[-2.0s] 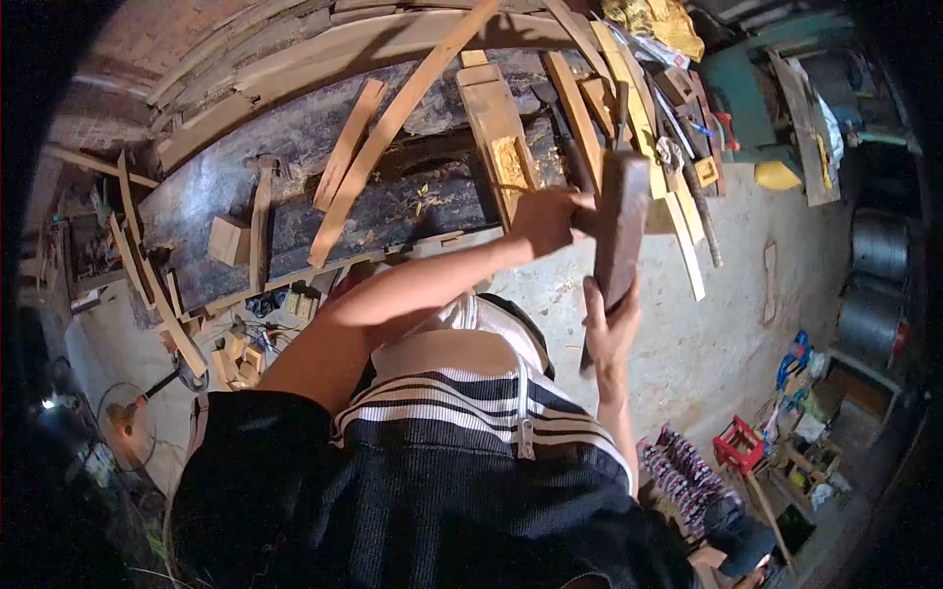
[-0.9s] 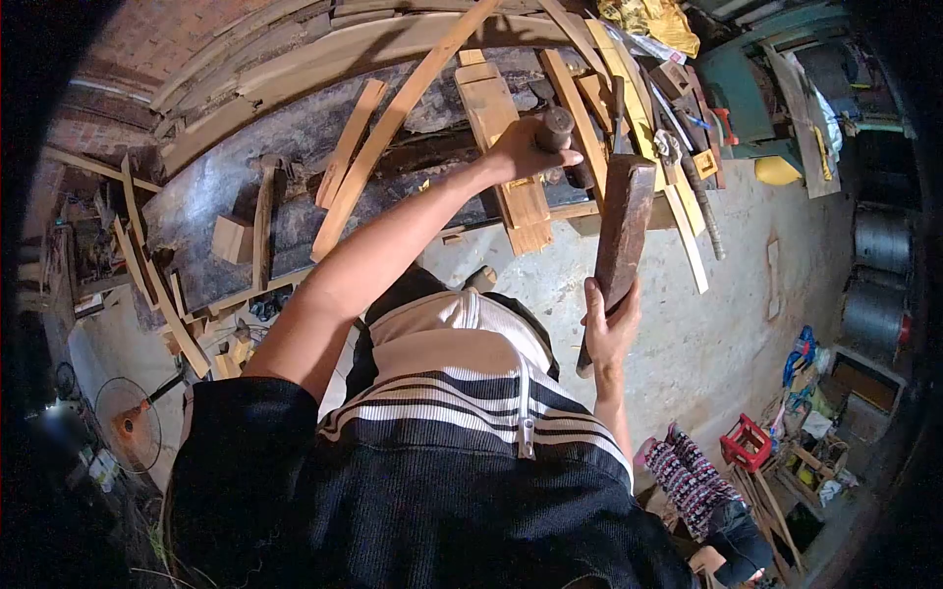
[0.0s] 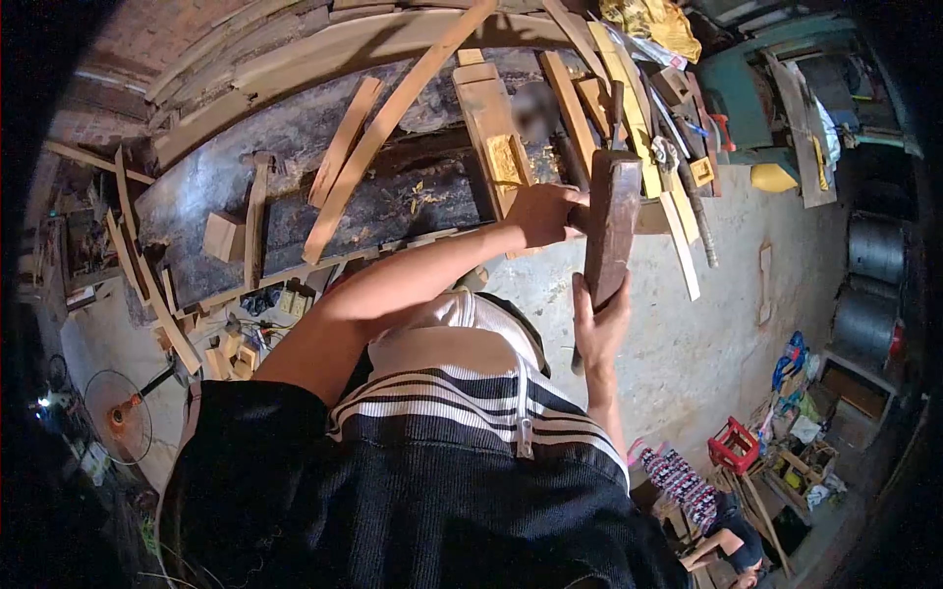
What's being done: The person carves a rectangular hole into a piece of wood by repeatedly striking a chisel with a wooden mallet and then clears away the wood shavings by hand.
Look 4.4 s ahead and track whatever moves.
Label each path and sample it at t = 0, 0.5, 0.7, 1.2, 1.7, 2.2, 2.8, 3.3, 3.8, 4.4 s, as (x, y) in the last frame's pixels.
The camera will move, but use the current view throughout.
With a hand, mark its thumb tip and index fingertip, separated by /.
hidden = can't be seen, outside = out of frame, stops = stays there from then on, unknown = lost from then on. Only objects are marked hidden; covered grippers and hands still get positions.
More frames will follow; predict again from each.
dark wooden mallet: (609, 243) (611, 250) (604, 244) (635, 252) (609, 260) (613, 261) (640, 250) (647, 269) (631, 262) (649, 264)
wooden-handled chisel: (557, 211) (526, 142) (529, 152) (548, 212) (556, 233) (541, 167) (552, 175) (570, 235) (558, 184) (554, 201)
left hand: (580, 229)/(584, 209) (561, 166)/(542, 154) (555, 176)/(537, 165) (571, 239)/(580, 213) (570, 244)/(586, 230) (571, 187)/(554, 178) (581, 201)/(583, 182) (586, 245)/(596, 236) (582, 211)/(572, 190) (579, 220)/(582, 197)
right hand: (581, 275)/(613, 266) (576, 283)/(597, 281) (568, 279)/(592, 277) (582, 288)/(609, 275) (581, 292)/(609, 278) (579, 296)/(610, 288) (594, 285)/(618, 277) (599, 290)/(626, 279) (592, 299)/(615, 296) (598, 297)/(635, 276)

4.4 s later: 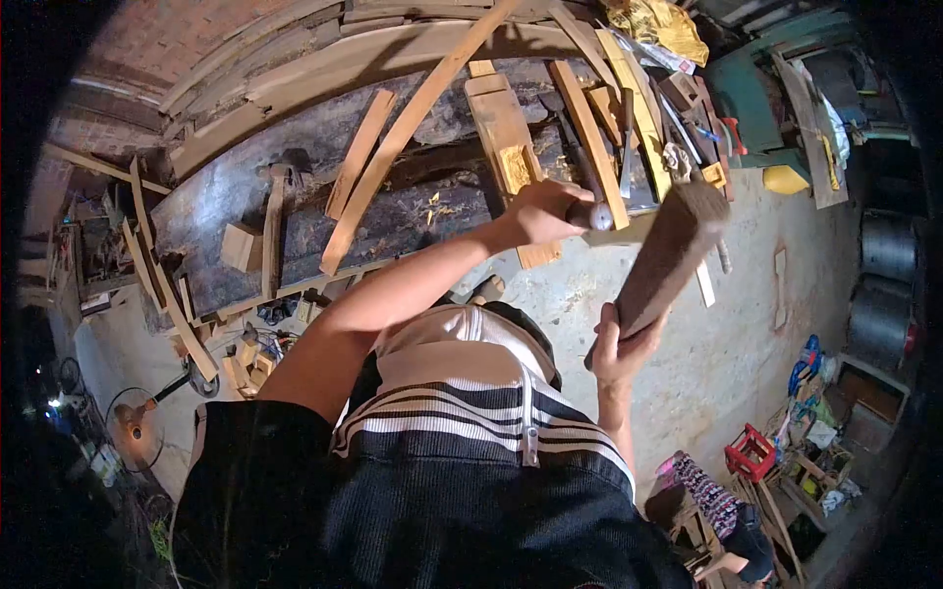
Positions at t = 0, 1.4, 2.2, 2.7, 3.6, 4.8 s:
dark wooden mallet: (662, 271) (610, 231) (634, 268) (694, 236) (637, 282) (635, 273)
wooden-handled chisel: (567, 211) (554, 200) (558, 188) (562, 194) (580, 244) (566, 160)
left hand: (593, 229)/(595, 206) (578, 229)/(579, 209) (581, 211)/(573, 194) (583, 215)/(585, 195) (578, 249)/(593, 246) (580, 195)/(577, 173)
right hand: (612, 305)/(648, 284) (587, 269)/(615, 256) (607, 301)/(622, 308) (644, 272)/(658, 260) (605, 312)/(624, 305) (603, 302)/(621, 300)

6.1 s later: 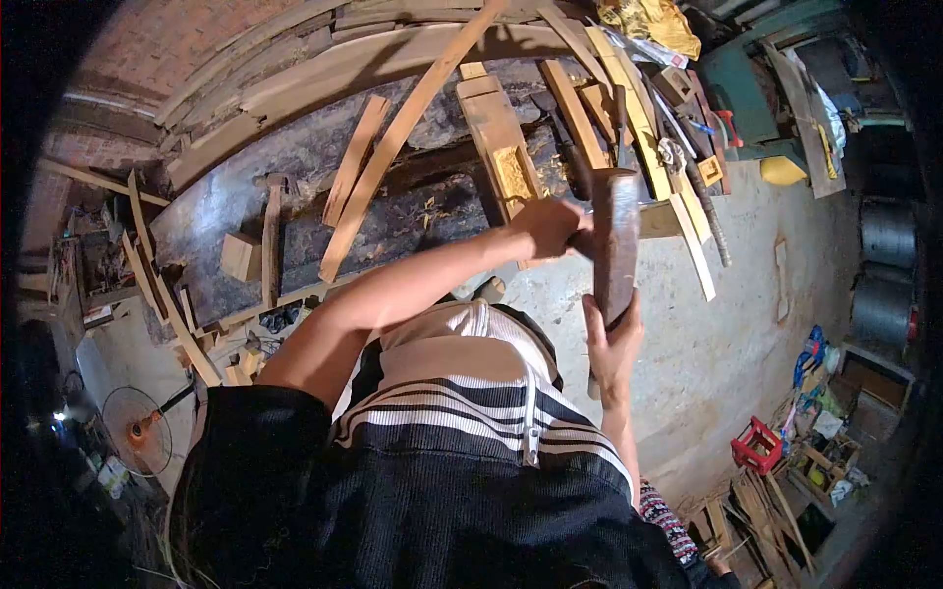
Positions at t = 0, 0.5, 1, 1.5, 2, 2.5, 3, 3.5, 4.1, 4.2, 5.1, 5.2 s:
dark wooden mallet: (614, 259) (619, 263) (661, 246) (651, 278) (615, 276) (639, 268) (668, 248) (657, 257) (642, 279) (664, 291) (645, 266) (677, 262)
wooden-handled chisel: (563, 230) (549, 168) (553, 186) (565, 233) (564, 241) (544, 152) (555, 191) (564, 249) (565, 250) (566, 251) (556, 183) (560, 192)
left hand: (567, 243)/(585, 237) (570, 195)/(558, 177) (569, 217)/(569, 195) (582, 250)/(591, 227) (566, 254)/(578, 243) (559, 169)/(553, 159) (573, 216)/(574, 194) (574, 260)/(574, 252) (573, 256)/(587, 249) (579, 258)/(582, 253) (573, 203)/(569, 188) (577, 211)/(579, 195)
right hand: (588, 297)/(612, 290) (588, 299)/(608, 290) (613, 285)/(640, 271) (601, 317)/(624, 304) (589, 314)/(611, 305) (605, 301)/(622, 298) (619, 291)/(644, 276) (614, 295)/(637, 281) (601, 315)/(625, 299) (611, 323)/(634, 302) (610, 293)/(626, 287) (627, 300)/(644, 288)

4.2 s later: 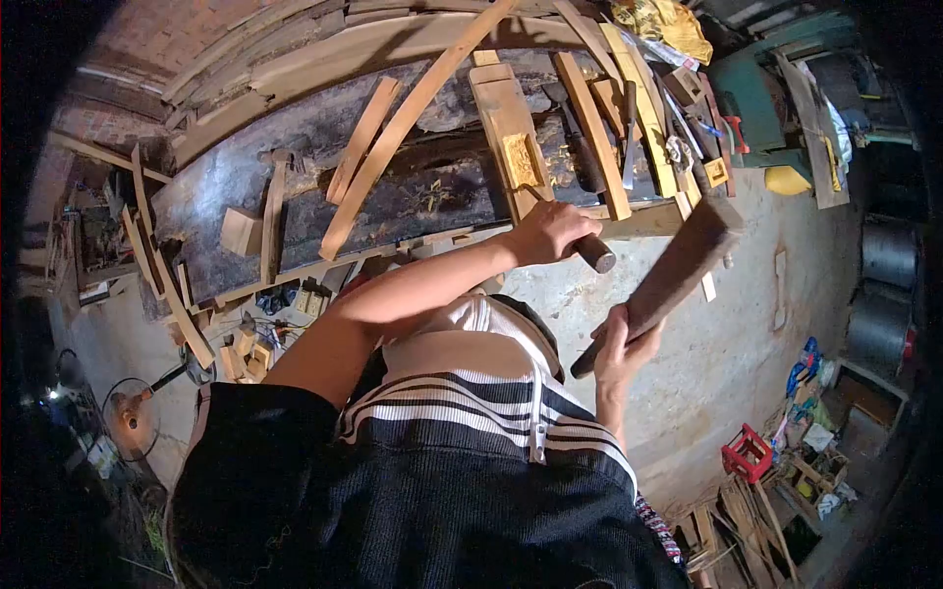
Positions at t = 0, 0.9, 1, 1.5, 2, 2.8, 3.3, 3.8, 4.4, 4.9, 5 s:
dark wooden mallet: (670, 280) (652, 252) (685, 250) (632, 264) (651, 268) (631, 254) (610, 265) (634, 267) (674, 243) (630, 239) (645, 252)
wooden-handled chisel: (573, 236) (566, 168) (570, 176) (579, 234) (578, 178) (571, 222) (565, 235) (553, 130) (570, 167) (578, 208) (590, 223)
left hand: (586, 243)/(589, 239) (582, 188)/(579, 173) (586, 196)/(589, 181) (582, 241)/(588, 238) (590, 197)/(592, 185) (575, 235)/(587, 222) (567, 249)/(574, 239) (566, 142)/(563, 129) (589, 185)/(586, 174) (593, 230)/(591, 216) (589, 233)/(600, 224)
right hand: (616, 309)/(640, 290) (617, 277)/(632, 274) (635, 284)/(651, 275) (603, 293)/(624, 283) (615, 293)/(632, 291) (598, 290)/(620, 282) (583, 301)/(613, 290) (602, 299)/(621, 298) (628, 277)/(646, 272) (604, 272)/(627, 263) (614, 283)/(636, 275)

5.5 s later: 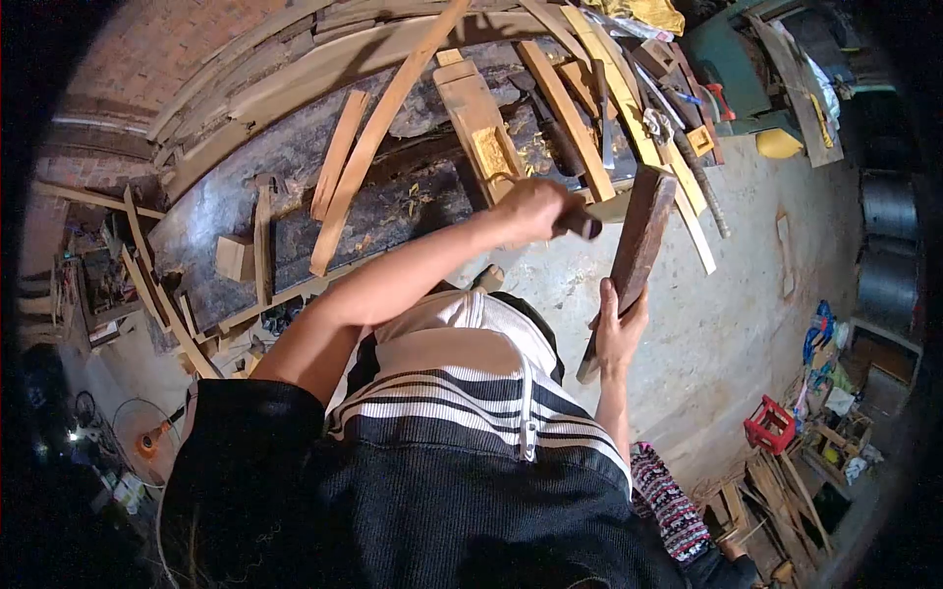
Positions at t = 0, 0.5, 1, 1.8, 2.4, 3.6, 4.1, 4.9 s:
dark wooden mallet: (637, 255) (643, 222) (655, 242) (612, 237) (656, 206) (630, 253) (629, 228) (590, 250)
wooden-handled chisel: (557, 212) (535, 150) (557, 200) (530, 144) (550, 177) (548, 217) (514, 133) (539, 232)
left hand: (571, 224)/(570, 213) (551, 170)/(548, 161) (569, 217)/(574, 203) (548, 159)/(542, 145) (569, 196)/(568, 182) (563, 225)/(562, 219) (536, 149)/(524, 131) (541, 240)/(551, 235)
right hand: (606, 282)/(620, 279) (605, 263)/(627, 251) (611, 273)/(630, 259) (584, 268)/(604, 268) (615, 250)/(641, 237) (593, 287)/(613, 279) (594, 260)/(615, 253) (564, 294)/(589, 279)

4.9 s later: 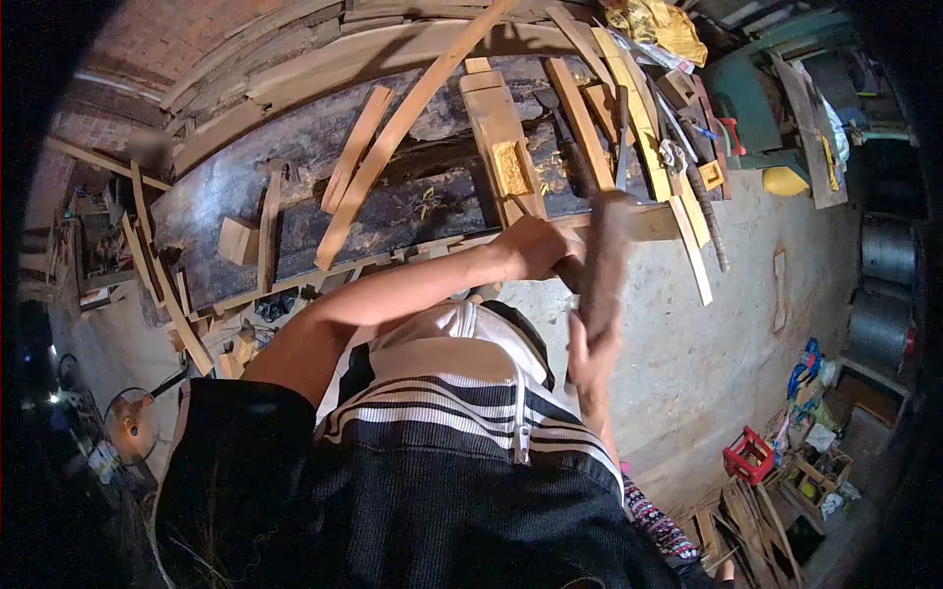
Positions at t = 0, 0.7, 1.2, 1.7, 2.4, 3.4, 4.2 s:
dark wooden mallet: (600, 275) (631, 259) (615, 249) (623, 272) (603, 253) (610, 272) (643, 268)
wooden-handled chisel: (551, 252) (542, 168) (552, 212) (544, 154) (544, 220) (538, 157) (551, 236)
left hand: (553, 260)/(563, 256) (552, 192)/(549, 179) (567, 232)/(568, 216) (565, 174)/(564, 155) (558, 237)/(565, 221) (557, 178)/(551, 159) (563, 255)/(568, 241)
right hand: (571, 315)/(596, 302) (599, 296)/(621, 281) (573, 291)/(602, 281) (587, 303)/(604, 301) (574, 298)/(601, 279) (577, 306)/(600, 295) (596, 307)/(622, 291)

